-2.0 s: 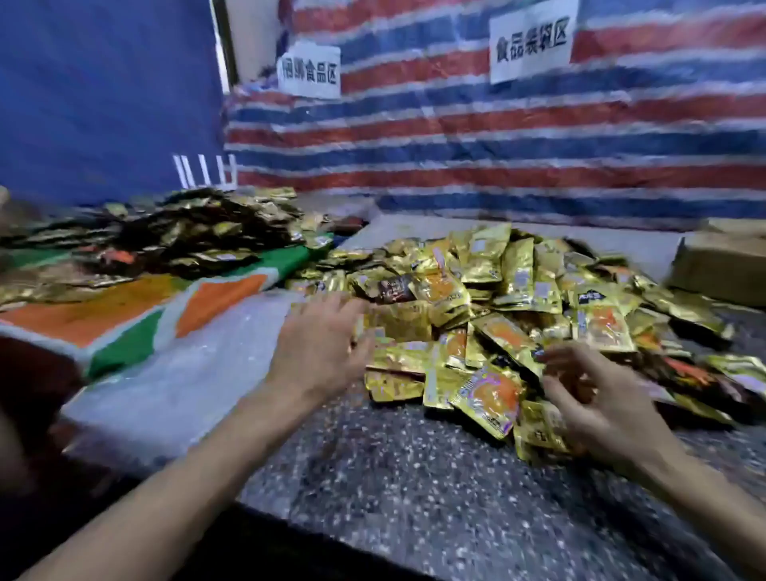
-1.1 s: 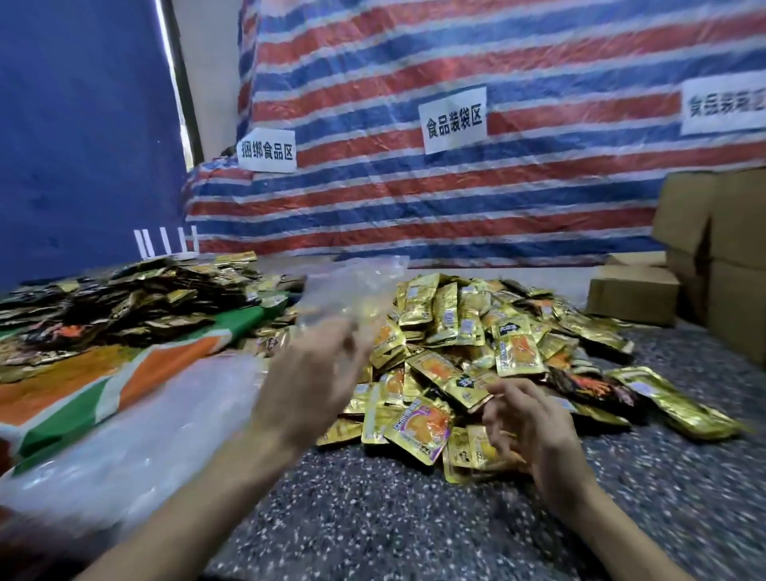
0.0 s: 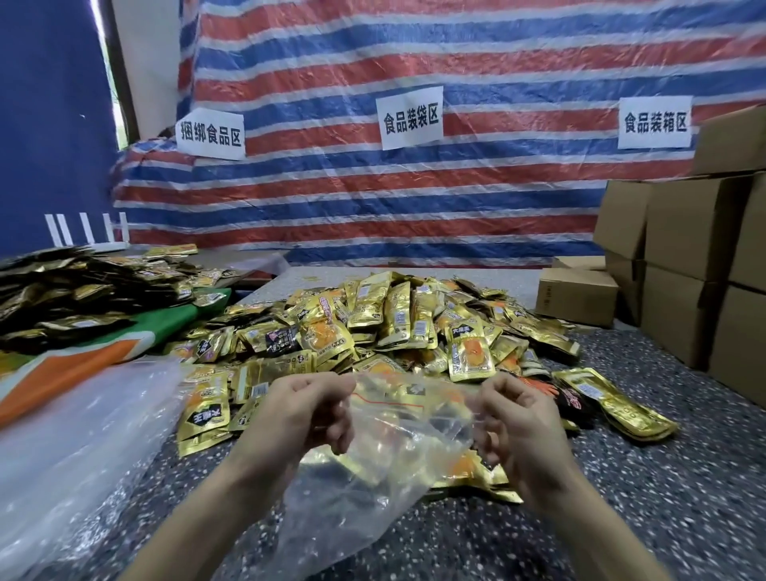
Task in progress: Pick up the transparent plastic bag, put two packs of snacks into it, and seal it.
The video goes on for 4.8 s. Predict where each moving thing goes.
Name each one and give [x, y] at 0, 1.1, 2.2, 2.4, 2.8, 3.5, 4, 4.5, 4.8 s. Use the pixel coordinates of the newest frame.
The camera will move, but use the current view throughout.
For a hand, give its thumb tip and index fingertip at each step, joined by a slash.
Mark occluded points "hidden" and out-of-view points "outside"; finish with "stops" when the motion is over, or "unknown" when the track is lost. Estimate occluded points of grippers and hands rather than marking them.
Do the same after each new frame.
clear zip bag: [371, 461] [359, 428] [385, 443] [382, 446] [354, 455] [376, 480] [347, 473] [385, 442] [388, 437]
black snack pack bundle: hidden [476, 257] [363, 463] [353, 469] [317, 513] [326, 532] [285, 528] [348, 487] [350, 479]
gold snack pack bundle: [473, 476] [473, 476] [473, 476] [454, 470] [513, 450] [437, 233] [331, 471] [411, 504] [416, 491]
left hand: [360, 390]/[362, 413] [332, 361]/[338, 404] [314, 330]/[329, 380] [315, 331]/[330, 381] [312, 334]/[324, 382] [355, 335]/[364, 391] [333, 292]/[364, 347] [290, 310]/[296, 375] [325, 336]/[340, 332]
right hand: [461, 393]/[483, 411] [530, 244]/[493, 270] [419, 437]/[417, 408] [428, 515]/[432, 443] [488, 446]/[456, 359] [444, 245]/[454, 165] [383, 355]/[350, 322] [419, 380]/[424, 368] [419, 389]/[418, 360]

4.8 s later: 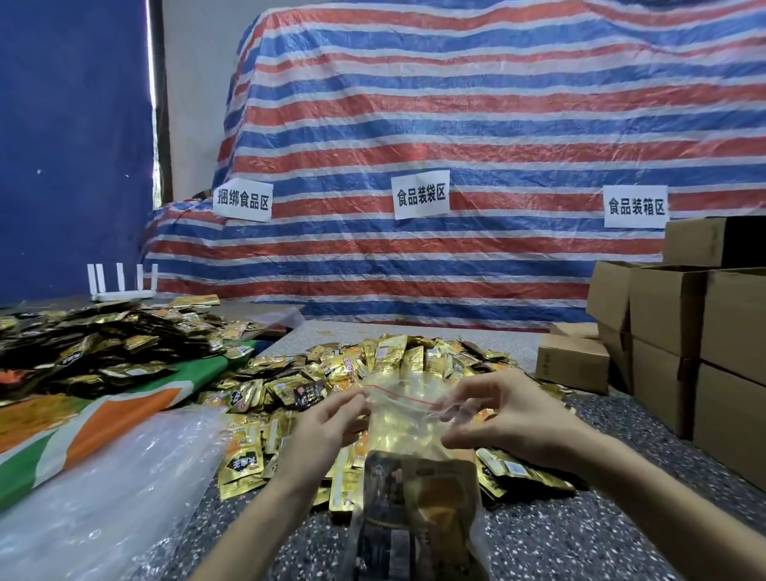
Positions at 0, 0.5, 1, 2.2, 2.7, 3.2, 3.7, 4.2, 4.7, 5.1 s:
clear zip bag: [415, 482] [427, 473] [440, 479] [410, 482] [411, 490] [409, 489] [433, 480] [478, 479] [570, 492] [666, 452]
black snack pack bundle: [385, 515] [397, 517] [408, 524] [377, 522] [383, 535] [381, 531] [411, 521] [479, 530] [634, 553] [705, 518]
gold snack pack bundle: [443, 517] [466, 515] [480, 523] [432, 522] [446, 534] [461, 526] [537, 531] [662, 549] [604, 534] [726, 496]
left hand: [364, 397]/[374, 393] [362, 379]/[365, 375] [370, 389]/[368, 383] [367, 384]/[372, 388] [375, 384]/[379, 395] [356, 386]/[359, 396] [366, 377]/[372, 387] [406, 381]/[406, 390] [557, 378]/[560, 385] [470, 442]/[472, 442]
right hand: [441, 442]/[440, 420] [494, 403]/[482, 384] [520, 394]/[508, 378] [373, 379]/[374, 386] [402, 391]/[405, 397] [455, 404]/[459, 411] [501, 404]/[501, 410] [553, 415]/[568, 422] [536, 510]/[557, 444] [627, 452]/[665, 459]

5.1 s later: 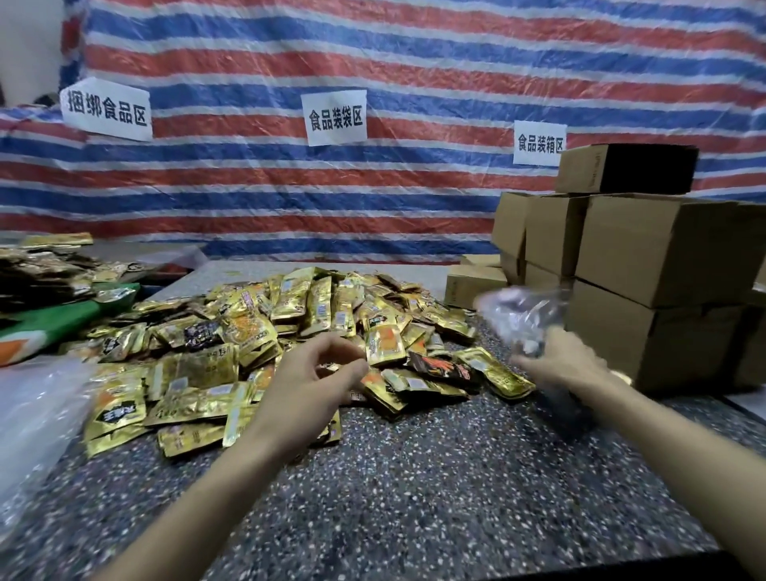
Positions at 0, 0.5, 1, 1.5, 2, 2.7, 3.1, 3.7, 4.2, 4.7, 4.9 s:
clear zip bag: [541, 353] [538, 398] stops
clear zip bag: hidden hidden hidden [116, 272] [338, 416] [331, 428] [323, 441] [315, 419] stops
gold snack pack bundle: [494, 373] [494, 373] [494, 373] [494, 373] [494, 373] [494, 373] [494, 373] [494, 373] [495, 368] [483, 351] [444, 318]
left hand: [364, 360]/[366, 360] [156, 379]/[159, 379] outside [155, 323]/[152, 346] [303, 457]/[322, 447] [311, 425]/[312, 444] [301, 446]/[300, 454] [281, 405]/[299, 423] [290, 426]/[307, 425] [288, 398]/[301, 423] [299, 387]/[313, 411]
right hand: [512, 358]/[540, 360] [341, 371]/[349, 350] [317, 430]/[309, 422] [327, 378]/[325, 381] [373, 379]/[343, 421] [365, 406]/[371, 431] [359, 424]/[372, 442] [505, 401]/[501, 400] [512, 383]/[508, 384] [509, 302]/[506, 300] [487, 270]/[479, 266]

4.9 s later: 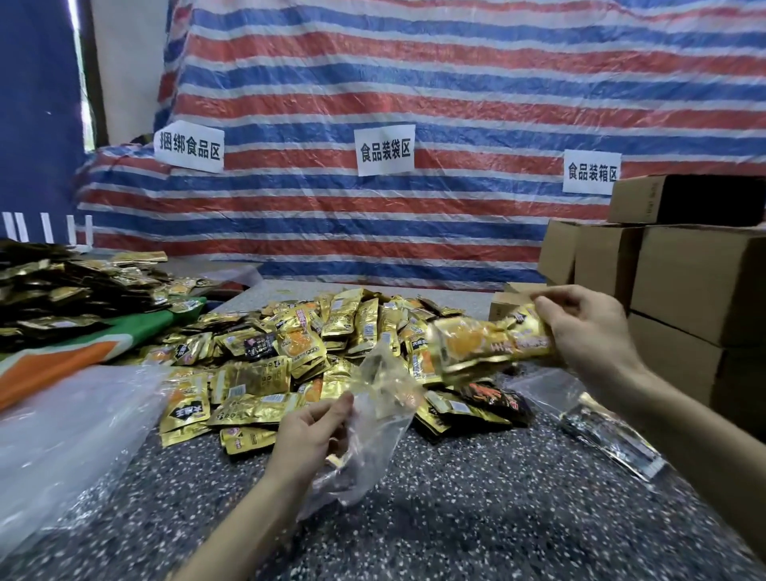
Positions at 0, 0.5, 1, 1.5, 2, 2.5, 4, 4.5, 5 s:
clear zip bag: [365, 429] [359, 429] [339, 433] [384, 414] [385, 411] [384, 413] [405, 433] [409, 440] [382, 453]
gold snack pack bundle: [491, 341] [433, 372] [383, 408] [378, 449] [367, 454] [363, 455] [398, 467] [401, 490] [358, 504]
gold and black-orange snack pack bundle: [493, 399] [493, 399] [493, 399] [493, 399] [493, 399] [483, 396] [426, 310] [402, 352] [386, 483]
left hand: [350, 398]/[361, 423] [355, 369]/[373, 403] [357, 372]/[377, 393] [354, 370]/[365, 400] [361, 347]/[374, 377] [364, 350]/[374, 382] [391, 346]/[406, 380] [404, 351]/[420, 380] [382, 348]/[389, 395]
right hand: [535, 297]/[527, 293] [468, 319]/[458, 325] [384, 367]/[385, 378] [405, 325]/[411, 312] [476, 387]/[472, 390] [474, 394]/[476, 400] [446, 285]/[443, 260] [415, 325]/[410, 305] [436, 379]/[442, 382]

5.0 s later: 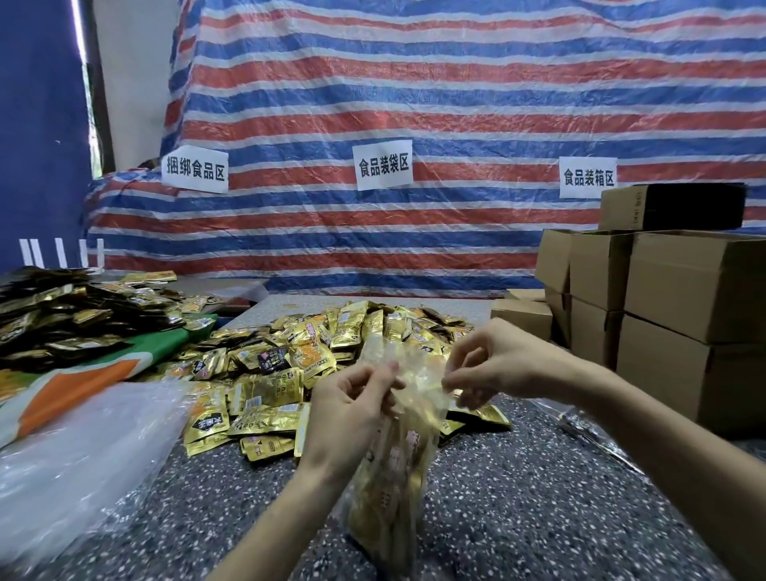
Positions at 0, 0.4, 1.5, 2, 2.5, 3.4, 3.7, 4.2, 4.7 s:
clear zip bag: [395, 453] [386, 449] [390, 418] [397, 438] [398, 442] [383, 433] [377, 433] [381, 432] [384, 431]
gold snack pack bundle: [377, 497] [380, 485] [402, 455] [409, 474] [403, 476] stops
gold and black-orange snack pack bundle: [401, 479] [395, 470] [402, 441] [397, 453] [391, 455] [391, 462] [391, 461] [398, 464] [406, 462]
left hand: [392, 356]/[400, 399] [348, 352]/[363, 353] [323, 345]/[325, 344] [354, 338]/[355, 343] [350, 343]/[351, 349] [339, 332]/[339, 347] [324, 335]/[328, 346] [316, 337]/[323, 345] [318, 335]/[325, 344]
right hand: [442, 383]/[448, 386] [430, 363]/[428, 359] [460, 345]/[459, 323] [357, 351]/[358, 344] [348, 342]/[352, 350] [385, 347]/[391, 356] [419, 355]/[425, 363] [454, 361]/[451, 366] [460, 364]/[471, 371]

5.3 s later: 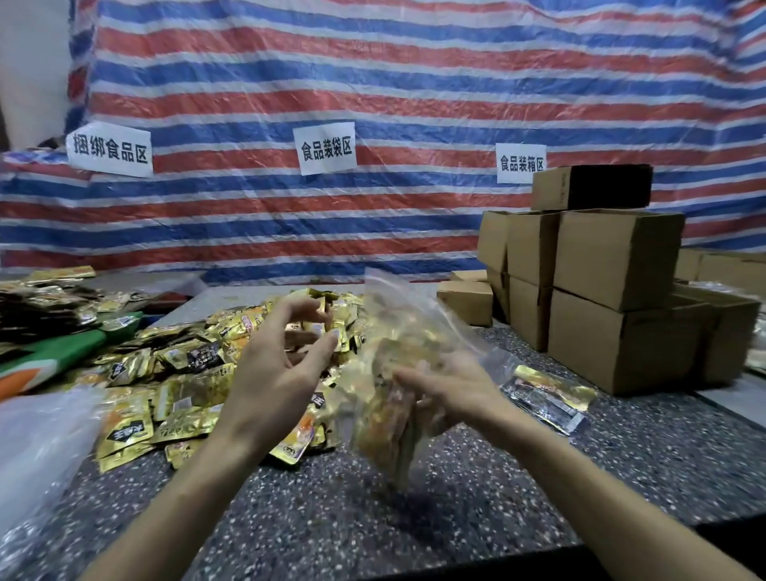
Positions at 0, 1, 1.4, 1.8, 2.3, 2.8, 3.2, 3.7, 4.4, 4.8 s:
clear zip bag: [407, 374] [470, 379] stops
gold snack pack bundle: [393, 413] [472, 398] stops
gold and black-orange snack pack bundle: [403, 401] [476, 408] stops
clear zip bag: hidden hidden hidden outside [266, 463] [267, 485] [230, 439] [199, 460] [209, 493] [216, 501]
gold snack pack bundle with purple-orange label: hidden [279, 425] [279, 425] [279, 425] [279, 425] [279, 425] [279, 425] [276, 401] [299, 362] [275, 402]
left hand: [332, 332]/[330, 312] [229, 409]/[229, 402] outside outside [300, 464]/[309, 448] [317, 435]/[315, 465] [211, 405]/[213, 439] [193, 413]/[190, 448] [245, 391]/[254, 434] [256, 361]/[276, 391]
right hand: [395, 369]/[397, 360] [345, 400]/[347, 403] [359, 405]/[360, 421] [363, 401]/[363, 418] [340, 401]/[338, 442] [314, 462]/[330, 472] [315, 390]/[315, 430] [287, 386]/[281, 382] [334, 316]/[327, 343] [282, 364]/[277, 369]

